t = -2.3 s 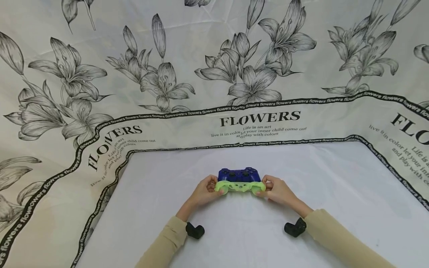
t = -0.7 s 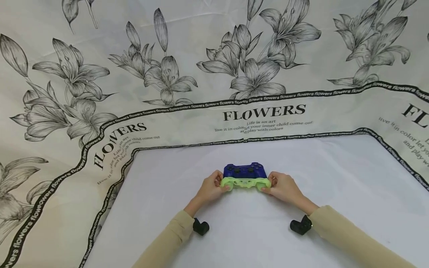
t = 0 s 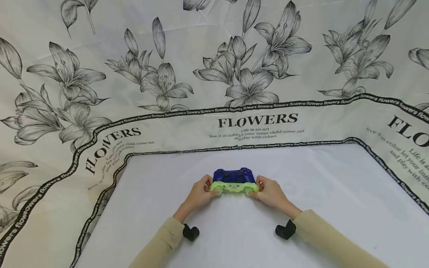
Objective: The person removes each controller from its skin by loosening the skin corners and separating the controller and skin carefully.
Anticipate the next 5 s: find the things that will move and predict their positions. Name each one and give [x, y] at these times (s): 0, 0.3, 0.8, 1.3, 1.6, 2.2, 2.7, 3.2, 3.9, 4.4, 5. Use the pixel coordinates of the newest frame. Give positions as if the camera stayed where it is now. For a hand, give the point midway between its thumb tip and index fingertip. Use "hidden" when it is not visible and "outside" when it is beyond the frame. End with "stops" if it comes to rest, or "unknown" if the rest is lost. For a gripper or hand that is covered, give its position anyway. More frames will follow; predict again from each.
left hand: [223, 187] [222, 188] [220, 186] [221, 190] [220, 191] [220, 191] [219, 195] [218, 193] [218, 194] stops

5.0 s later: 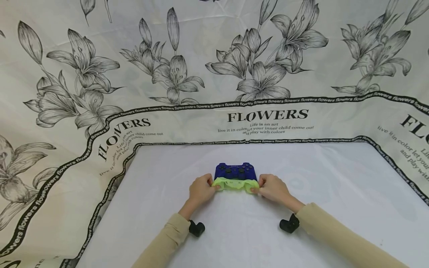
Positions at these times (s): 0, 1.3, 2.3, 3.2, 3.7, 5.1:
lime green silicone controller skin: [236, 185] [237, 188] [233, 186] [240, 182] [243, 185] [246, 190]
left hand: [222, 186] [228, 188] [228, 187] [234, 180] stops
right hand: [262, 189] [259, 191] [254, 188] [263, 184] [264, 184] [269, 183]

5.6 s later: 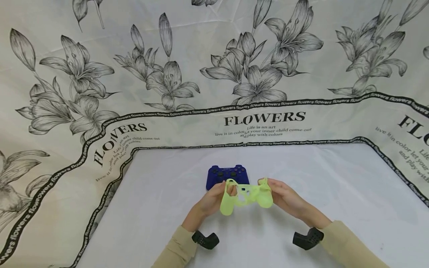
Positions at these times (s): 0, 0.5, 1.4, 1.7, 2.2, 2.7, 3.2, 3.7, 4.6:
lime green silicone controller skin: [246, 195] [250, 195] [255, 192] [253, 195] [253, 194] [256, 194] [270, 188] [278, 177] [279, 176]
left hand: [235, 186] [247, 186] [241, 184] [241, 187] [239, 192] [241, 194] [254, 187] [263, 179] [267, 180]
right hand: [268, 183] [271, 181] [275, 180] [279, 182] [278, 188] [282, 192] [297, 185] [305, 175] [302, 172]

